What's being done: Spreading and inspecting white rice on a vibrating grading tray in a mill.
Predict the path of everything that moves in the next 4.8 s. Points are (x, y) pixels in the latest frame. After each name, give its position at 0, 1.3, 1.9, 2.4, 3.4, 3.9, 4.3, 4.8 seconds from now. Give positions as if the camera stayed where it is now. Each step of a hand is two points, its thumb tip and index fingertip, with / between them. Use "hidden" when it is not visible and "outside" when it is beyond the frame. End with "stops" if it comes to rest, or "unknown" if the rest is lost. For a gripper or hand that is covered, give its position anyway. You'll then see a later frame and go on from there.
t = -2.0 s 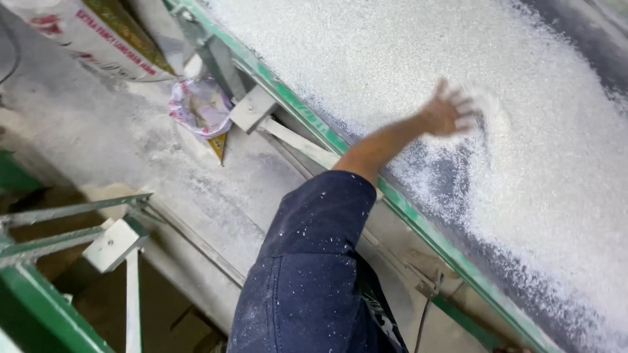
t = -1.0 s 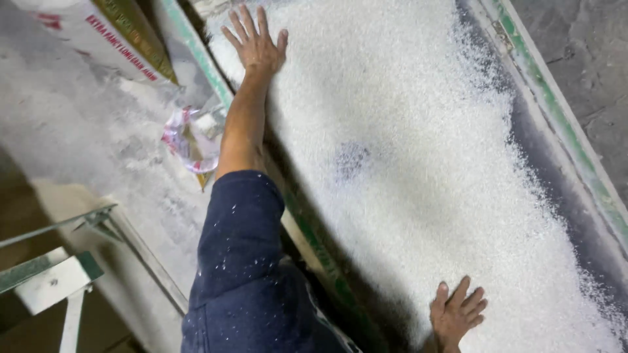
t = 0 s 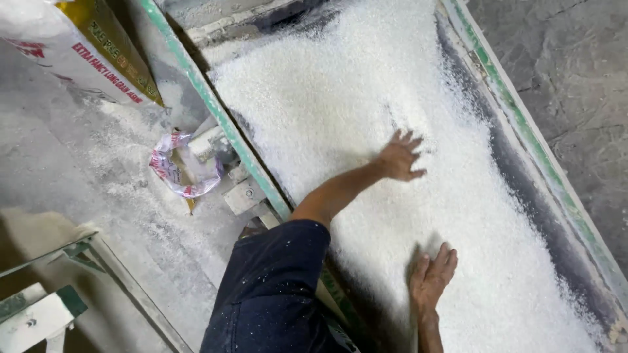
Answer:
white rice grains: (402, 176) (427, 202) (460, 268) (430, 255) (426, 221) (387, 182) (383, 132) (390, 141)
left hand: (427, 175)/(423, 153) (418, 177)/(438, 179) (448, 227)/(473, 235) (430, 215)/(441, 219) (392, 206)/(405, 216) (400, 210)/(413, 206) (442, 209)/(453, 193) (440, 175)/(446, 169)
right hand: (424, 257)/(445, 244) (458, 216)/(453, 194) (496, 302)/(498, 271) (455, 286)/(455, 265) (602, 266)/(564, 244) (435, 240)/(421, 240) (409, 218)/(384, 212) (452, 220)/(434, 203)

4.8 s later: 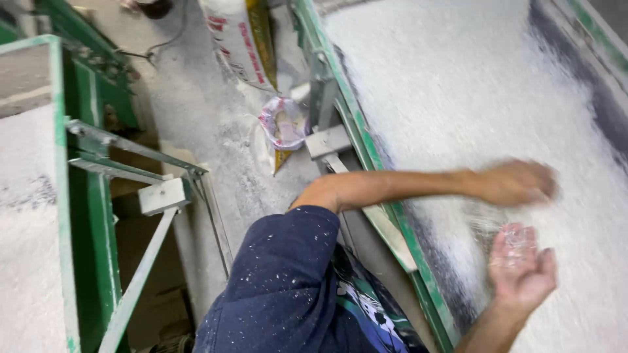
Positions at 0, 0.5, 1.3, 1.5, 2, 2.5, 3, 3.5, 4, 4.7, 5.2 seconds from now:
white rice grains: (481, 157) (460, 150) (463, 142) (465, 133) (468, 126) (475, 125) (514, 154) (520, 157) (505, 184) (512, 133) (472, 125)
left hand: (542, 201)/(551, 195) (371, 53)/(363, 28) (493, 99)/(503, 79) (453, 159)/(475, 147) (440, 84)/(476, 71) (457, 124)/(466, 108) (443, 153)/(470, 144) (437, 157)/(461, 141) (490, 103)/(506, 79) (584, 241)/(620, 226) (421, 199)/(447, 213)
right hand: (552, 255)/(529, 232) (505, 278)/(533, 295) (460, 216)/(485, 222) (449, 168)/(473, 168) (502, 206)/(525, 199) (429, 134)/(445, 120) (496, 203)/(520, 191) (512, 233)/(535, 243) (495, 287)/(529, 291) (597, 244)/outside (467, 260)/(497, 241)

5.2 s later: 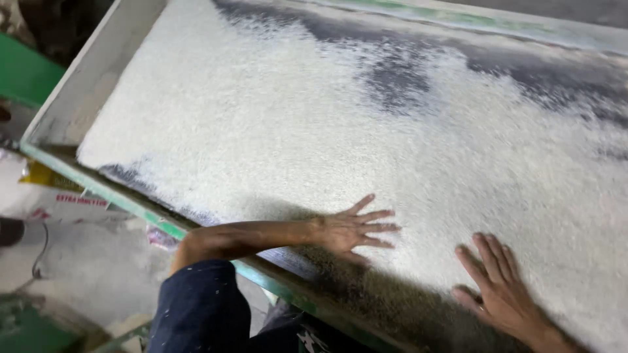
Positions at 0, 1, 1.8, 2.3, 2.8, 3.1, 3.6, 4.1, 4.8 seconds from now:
white rice grains: (343, 157) (302, 120) (321, 140) (353, 146) (336, 139) (342, 132) (408, 140) (392, 141) (287, 184)
left hand: (368, 256)/(400, 249) (342, 208)/(353, 178) (294, 202)/(284, 190) (345, 237)/(337, 229) (380, 189)/(395, 157) (392, 213)/(417, 184) (453, 144)/(497, 134) (456, 210)/(479, 192) (311, 296)/(318, 249)
right hand: (456, 288)/(461, 246) (418, 86)/(421, 64) (331, 173)/(324, 161) (401, 222)/(403, 204) (435, 192)/(433, 160) (443, 225)/(438, 190) (533, 301)/(549, 271) (497, 305)/(518, 268) (367, 124)/(370, 99)

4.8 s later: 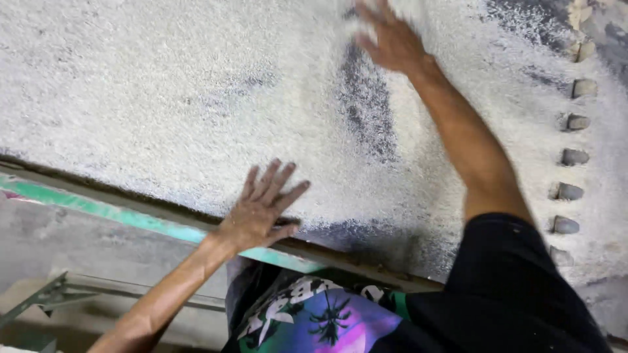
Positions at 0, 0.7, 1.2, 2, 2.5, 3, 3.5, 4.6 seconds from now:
white rice grains: (265, 108) (382, 151) (444, 162) (385, 274) (432, 298) (470, 316) (426, 304) (281, 136)
left hand: (301, 229)/(308, 182) (442, 134)/(440, 100) (447, 138)/(461, 128) (358, 256)/(393, 231) (440, 282)/(475, 285) outside outside/(534, 348) (383, 222)/(388, 183)
right hand: (356, 39)/(360, 7) (516, 207)/(540, 189) (477, 161)/(466, 138) (431, 281)/(431, 267) (459, 300)/(461, 286) (450, 273)/(441, 259) (416, 283)/(406, 259) (421, 184)/(441, 165)

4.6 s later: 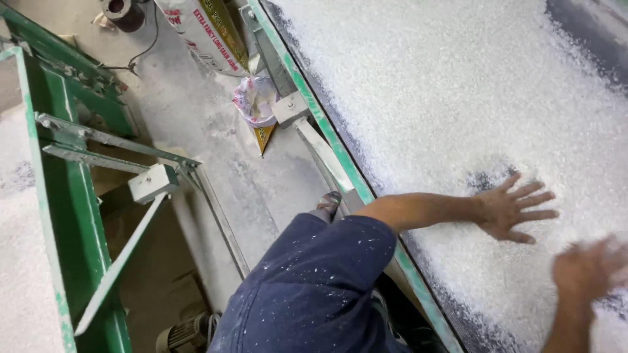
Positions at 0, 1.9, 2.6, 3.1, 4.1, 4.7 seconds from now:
white rice grains: (471, 127) (495, 200) (464, 163) (462, 111) (583, 250) (588, 249)
left hand: (530, 242)/(552, 214) (445, 125)/(466, 103) (411, 94)/(426, 77) outside (398, 252)/(438, 248) outside
right hand: (580, 243)/(615, 238) (512, 151)/(553, 147) (504, 226)/(538, 218) (472, 216)/(503, 200) (451, 309)/(478, 282) outside

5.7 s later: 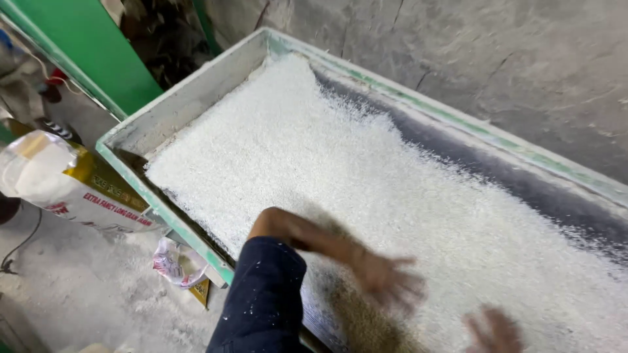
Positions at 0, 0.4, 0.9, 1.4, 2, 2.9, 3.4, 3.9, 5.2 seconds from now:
white rice grains: (363, 206) (331, 186) (346, 199) (358, 207) (365, 209) (382, 208) (395, 222) (381, 226) (320, 187)
left hand: (383, 312)/(414, 311) (393, 218)/(402, 196) (303, 191)/(311, 169) (344, 163)/(339, 140) (361, 279)/(396, 266) (400, 276)/(397, 266) (393, 263)/(391, 271) (357, 261)/(355, 263) (316, 269)/(317, 264)
right hand: (464, 337)/(467, 316) (483, 197)/(510, 187) (345, 172)/(355, 153) (393, 271)/(400, 254) (394, 292)/(401, 262) (425, 296)/(432, 277) (407, 296)/(419, 279) (516, 321)/(540, 313) unknown

